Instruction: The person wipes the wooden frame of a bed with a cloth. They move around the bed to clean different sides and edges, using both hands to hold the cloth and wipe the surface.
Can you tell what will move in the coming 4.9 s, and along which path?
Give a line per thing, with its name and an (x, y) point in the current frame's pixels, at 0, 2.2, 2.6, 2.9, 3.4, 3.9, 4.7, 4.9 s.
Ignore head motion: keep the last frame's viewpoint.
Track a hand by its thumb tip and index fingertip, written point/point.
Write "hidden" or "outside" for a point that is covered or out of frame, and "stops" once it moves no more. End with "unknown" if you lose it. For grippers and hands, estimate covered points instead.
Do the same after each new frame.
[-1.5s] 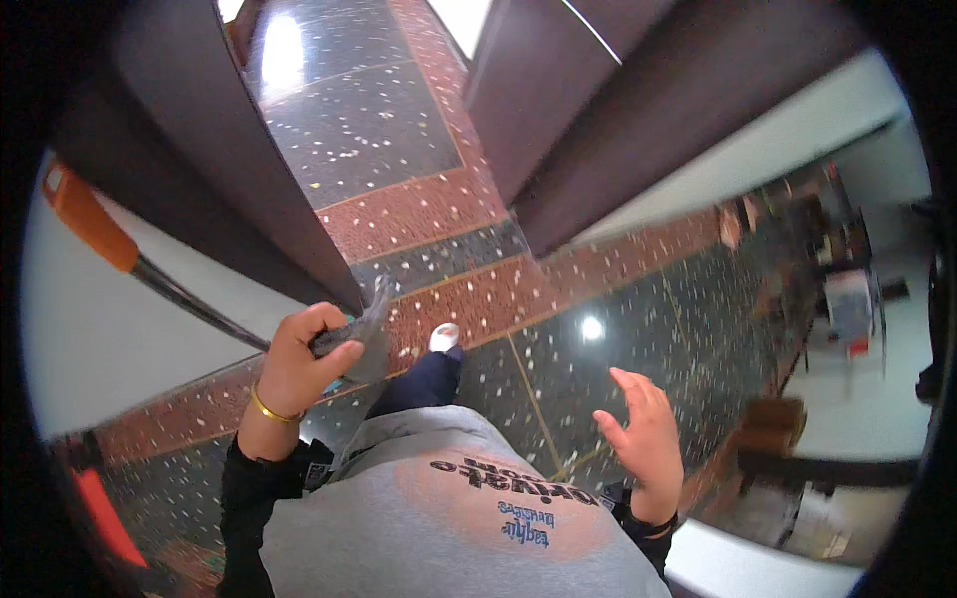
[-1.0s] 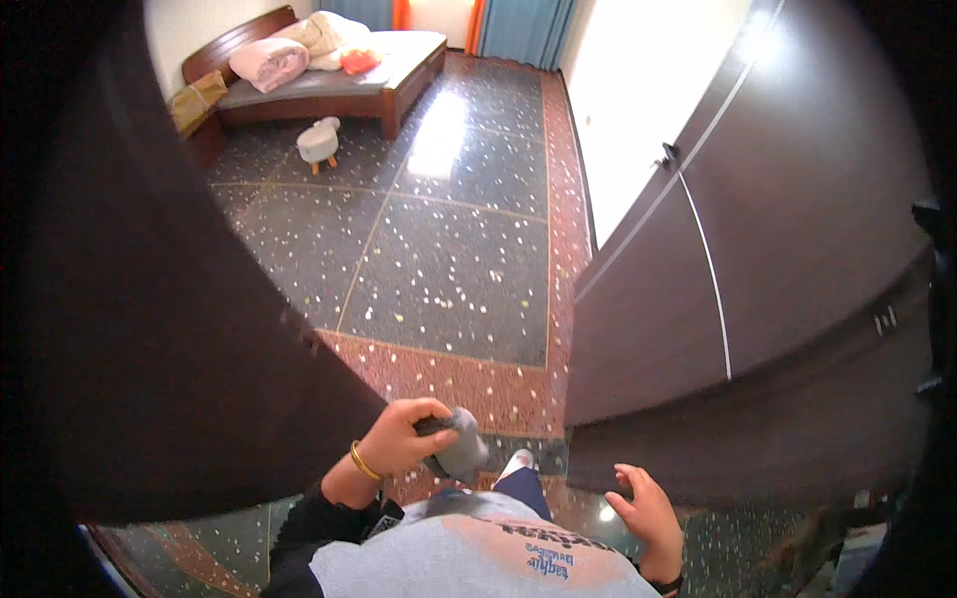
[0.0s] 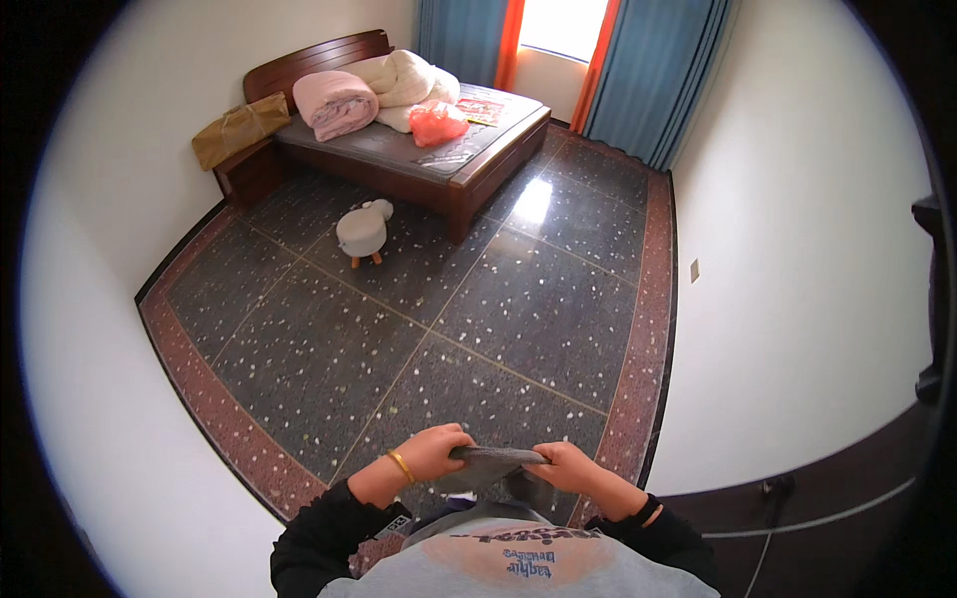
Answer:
gray and green cleaning cloth: (493, 468) (457, 177) (478, 160) (493, 149) (512, 134) (528, 123) (536, 115) (556, 120)
left hand: (468, 463)/(471, 451) (469, 185)/(472, 179) (489, 164)/(489, 160) (505, 151)/(505, 148) (522, 136)/(522, 134) (538, 124)/(537, 122) (549, 114)/(548, 116) (549, 102)/(550, 105)
right hand: (525, 468)/(532, 466) (472, 184)/(481, 190) (489, 164)/(501, 171) (504, 153)/(516, 159) (522, 139)/(530, 143) (536, 126)/(543, 132) (550, 123)/(547, 124) (565, 119)/(563, 120)

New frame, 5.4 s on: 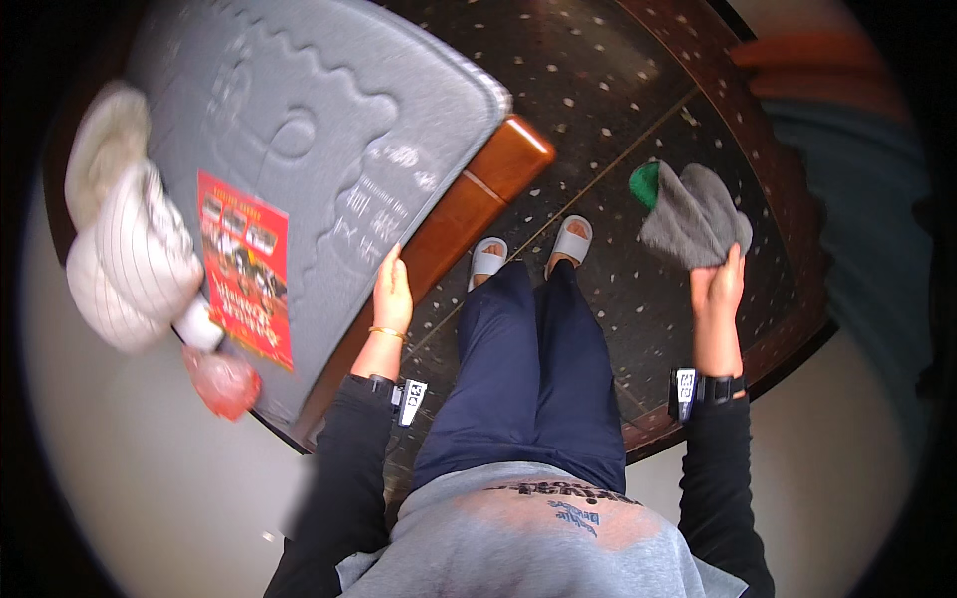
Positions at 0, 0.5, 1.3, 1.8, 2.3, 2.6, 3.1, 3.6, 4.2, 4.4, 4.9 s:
gray and green cleaning cloth: (692, 214) (637, 237) (570, 212) (577, 139) (530, 120) (547, 127) (494, 199) (546, 139) (506, 196) (517, 175) (523, 176)
left hand: (399, 262)/(396, 245) (481, 298)/(439, 275) (432, 301)/(411, 270) (469, 139)/(437, 87) (476, 146)/(422, 90) (476, 142)/(424, 89) (466, 132)/(430, 84) (444, 111)/(422, 73) (443, 103)/(425, 66) (448, 106)/(426, 67) (455, 112)/(429, 71)
right hand: (737, 241)/(732, 219) (684, 240)/(673, 215) (614, 202)/(601, 180) (556, 193)/(552, 169) (524, 133)/(516, 134) (545, 129)/(537, 126) (450, 225)/(465, 199) (544, 134)/(548, 128) (465, 206)/(494, 191) (491, 183)/(507, 172) (498, 188)/(519, 175)

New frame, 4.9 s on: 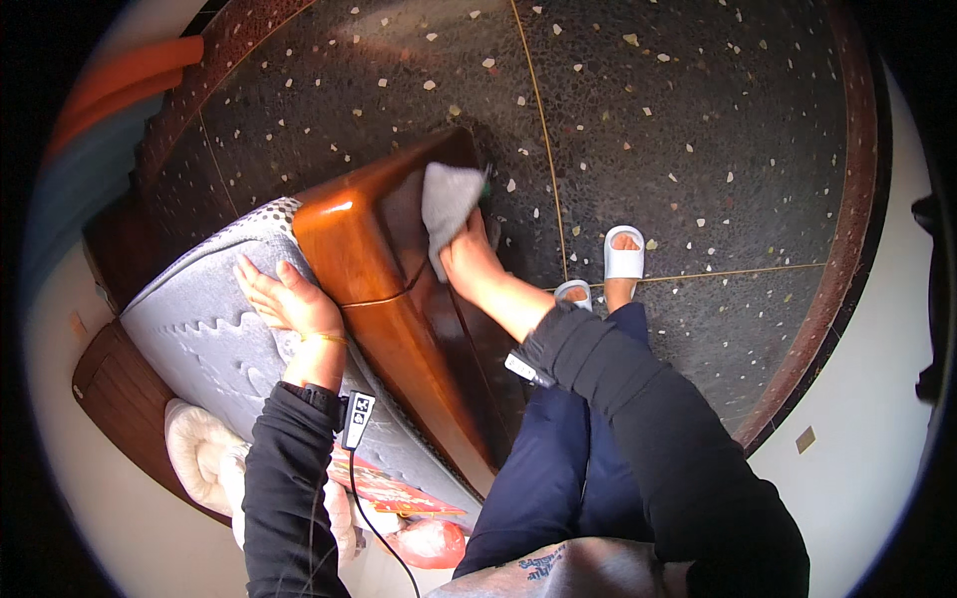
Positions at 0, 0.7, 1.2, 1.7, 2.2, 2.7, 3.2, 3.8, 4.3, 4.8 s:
gray and green cleaning cloth: (450, 203) (479, 175) (489, 293) (436, 242) (417, 216) (477, 354) (500, 294) (454, 234) (517, 422) (427, 320)
left hand: (284, 262)/(239, 259) (267, 275)/(231, 263) (283, 260)/(236, 258) (292, 254)/(243, 256) (289, 252)/(242, 253) (433, 432)/(384, 374) (417, 427)/(371, 383) (423, 414)/(370, 367) (411, 405)/(361, 365) (467, 457)/(418, 443)
right hand: (442, 242)/(445, 207) (463, 184)/(469, 182) (467, 299)/(479, 289) (391, 301)/(401, 268) (403, 300)/(425, 243) (450, 409)/(456, 364) (489, 304)/(492, 291) (439, 258)/(449, 227) (505, 446)/(514, 425) (431, 342)/(444, 297)

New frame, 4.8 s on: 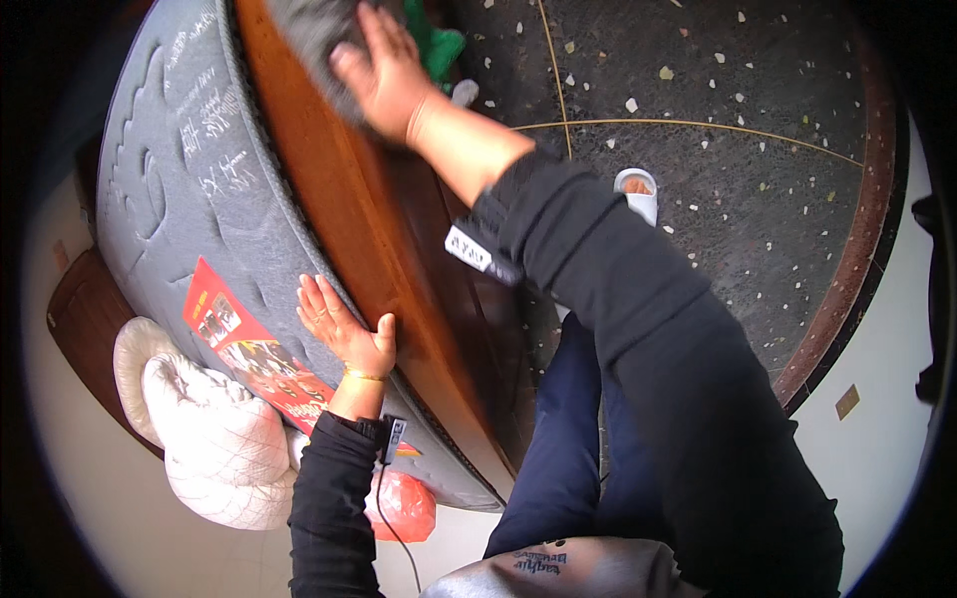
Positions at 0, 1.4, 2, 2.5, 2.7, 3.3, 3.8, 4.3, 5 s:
gray and green cleaning cloth: (341, 33) (476, 293) (475, 297) (524, 325) (521, 337) (498, 397) (518, 280) (508, 278) (514, 338)
left hand: (395, 314)/(317, 277) (361, 300)/(313, 254) (458, 417)/(411, 387) (449, 444)/(399, 404) (452, 437)/(403, 398) (448, 432)/(403, 392) (444, 445)/(397, 399) (445, 438)/(401, 392) (446, 436)/(406, 387)
right hand: (341, 64)/(370, 11) (453, 343)/(479, 300) (442, 352)/(451, 310) (517, 329)/(513, 323) (498, 342)/(504, 335) (470, 433)/(493, 398) (516, 287)/(507, 277) (507, 292)/(510, 275) (498, 376)/(497, 357)

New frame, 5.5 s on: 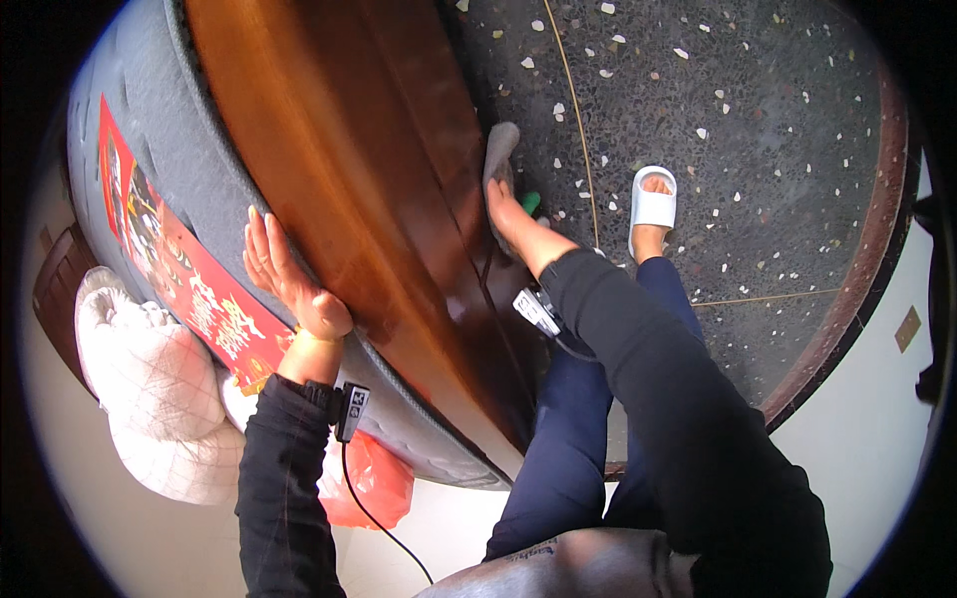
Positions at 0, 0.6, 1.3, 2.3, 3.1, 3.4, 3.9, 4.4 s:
gray and green cleaning cloth: (501, 161) (480, 281) (541, 344) (542, 283) (515, 304) (553, 408) (515, 345) (557, 362)
left hand: (326, 295)/(268, 213) (336, 258)/(265, 199) (475, 431)/(420, 405) (462, 445)/(409, 405) (467, 438)/(411, 399) (458, 437)/(404, 399) (487, 468)/(444, 437) (487, 475)/(448, 444)
right hand: (488, 177)/(498, 179) (452, 347)/(462, 294) (525, 362)/(531, 346) (522, 304)/(524, 286) (496, 343)/(494, 309) (538, 427)/(542, 410) (484, 380)/(481, 330) (552, 371)/(545, 365)

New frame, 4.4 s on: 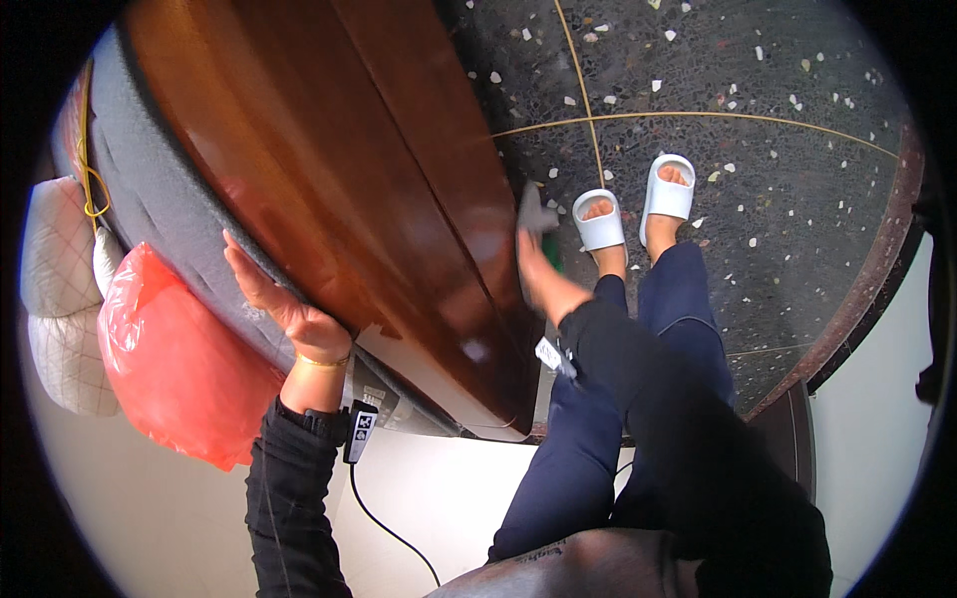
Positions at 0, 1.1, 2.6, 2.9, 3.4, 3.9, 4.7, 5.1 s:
gray and green cleaning cloth: (534, 218) (538, 340) (526, 380) (464, 322) (530, 379) (538, 246) (542, 281) (520, 363)
left hand: (295, 336)/(227, 246) (381, 367)/(309, 306) (427, 386)/(357, 340) (421, 387)/(354, 340) (408, 383)/(347, 334) (392, 405)/(335, 343) (379, 396)/(337, 329) (372, 344)/(339, 303)
right hand: (524, 227)/(517, 229) (512, 369)/(519, 345) (501, 431)/(507, 403) (454, 383)/(447, 368) (506, 421)/(518, 398) (525, 266)/(523, 256) (539, 282)/(506, 274) (518, 374)/(486, 352)

